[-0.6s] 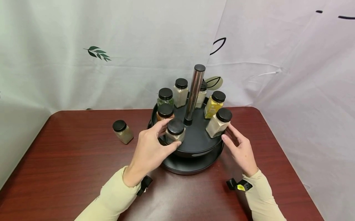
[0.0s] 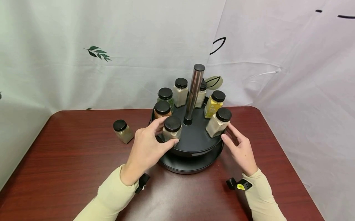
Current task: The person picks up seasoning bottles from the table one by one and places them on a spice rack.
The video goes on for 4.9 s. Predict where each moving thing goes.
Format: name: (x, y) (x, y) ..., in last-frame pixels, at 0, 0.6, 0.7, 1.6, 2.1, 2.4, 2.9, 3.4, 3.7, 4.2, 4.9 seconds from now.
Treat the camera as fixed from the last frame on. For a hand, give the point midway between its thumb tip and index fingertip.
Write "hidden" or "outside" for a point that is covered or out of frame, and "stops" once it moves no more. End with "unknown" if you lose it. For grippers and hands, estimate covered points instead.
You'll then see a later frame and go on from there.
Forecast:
black-lidded jar of brown seasoning: (123, 131) (123, 131) (123, 131) (123, 131) (123, 131) (124, 132) (124, 134) (123, 135) (123, 134) (128, 136) (141, 145)
left hand: (171, 130) (165, 130) (160, 131) (117, 125) (116, 129) (118, 131) (118, 134) (117, 134) (118, 134) (122, 136) (135, 146)

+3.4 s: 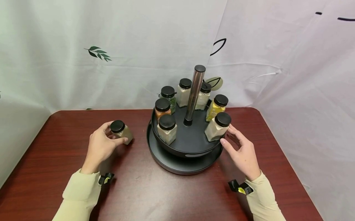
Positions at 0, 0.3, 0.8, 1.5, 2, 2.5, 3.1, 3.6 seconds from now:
black-lidded jar of brown seasoning: (121, 132) (120, 131) (123, 133) (134, 141) (157, 148) (181, 144) (192, 133) (194, 133)
left hand: (117, 132) (117, 132) (121, 134) (133, 144) (155, 150) (180, 146) (191, 132) (193, 133)

